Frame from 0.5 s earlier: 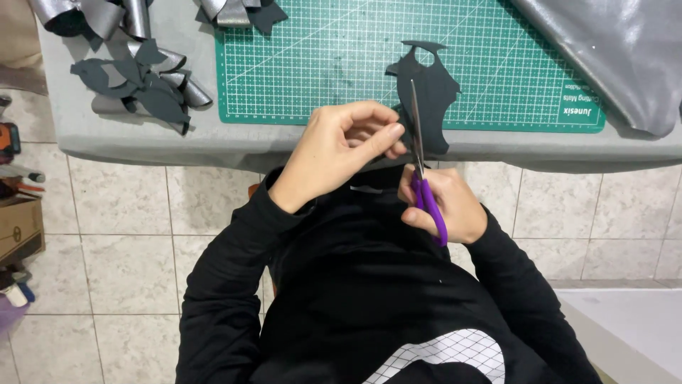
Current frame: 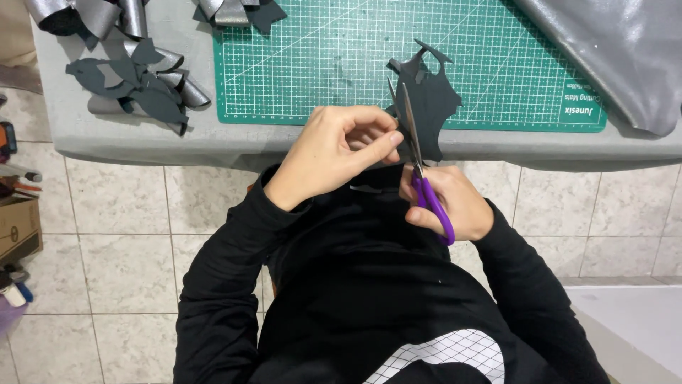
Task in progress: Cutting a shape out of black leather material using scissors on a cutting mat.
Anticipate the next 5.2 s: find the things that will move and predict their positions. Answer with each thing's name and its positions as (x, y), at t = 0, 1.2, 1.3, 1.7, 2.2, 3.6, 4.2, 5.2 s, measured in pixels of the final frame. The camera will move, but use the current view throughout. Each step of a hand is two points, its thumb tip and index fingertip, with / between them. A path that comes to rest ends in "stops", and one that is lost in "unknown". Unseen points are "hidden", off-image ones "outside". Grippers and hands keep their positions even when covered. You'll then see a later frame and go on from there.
left hand: (397, 138)/(396, 138) (399, 128)/(397, 127) (401, 128)/(399, 129) (404, 136)/(400, 137) (404, 136)/(399, 137) (407, 134)/(405, 130) (407, 133)/(405, 133) (405, 122)/(401, 123)
right hand: (406, 217)/(421, 198) (399, 218)/(418, 203) (394, 217)/(412, 202) (395, 214)/(402, 197) (391, 210)/(408, 202) (405, 211)/(400, 202) (410, 213)/(404, 198) (414, 210)/(422, 202)

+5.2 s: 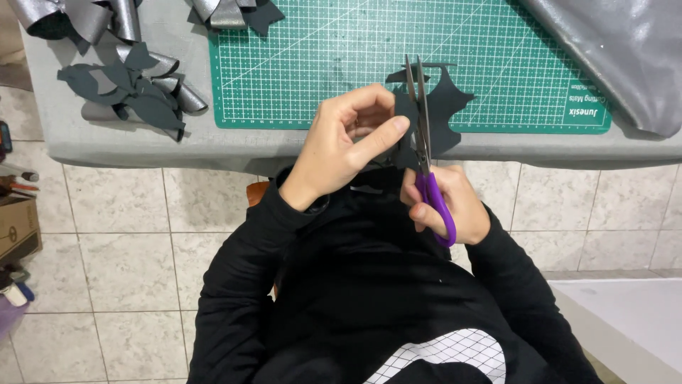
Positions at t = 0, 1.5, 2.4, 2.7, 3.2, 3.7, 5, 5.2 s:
purple-handled scissors: (426, 169) (445, 158) (449, 163) (447, 165) (417, 175) (391, 181) (427, 160) (426, 175)
large black leather piece: (438, 109) (446, 38) stops
thin black leather strip: hidden (391, 132) (383, 143) (379, 146) (428, 104) stops
small black leather shape: hidden (410, 98) (404, 102) (404, 104) (398, 138) (372, 145) (352, 166) (360, 153)
left hand: (403, 124)/(399, 125) (413, 97)/(412, 92) (416, 104)/(415, 99) (416, 107)/(412, 100) (395, 135)/(395, 131) (367, 146)/(367, 141) (344, 163)/(359, 154) (353, 163)/(374, 139)
right hand: (412, 212)/(422, 203) (441, 224)/(443, 188) (428, 224)/(447, 194) (426, 222)/(447, 196) (406, 230)/(412, 206) (379, 227)/(392, 211) (391, 189)/(406, 184) (402, 214)/(419, 197)

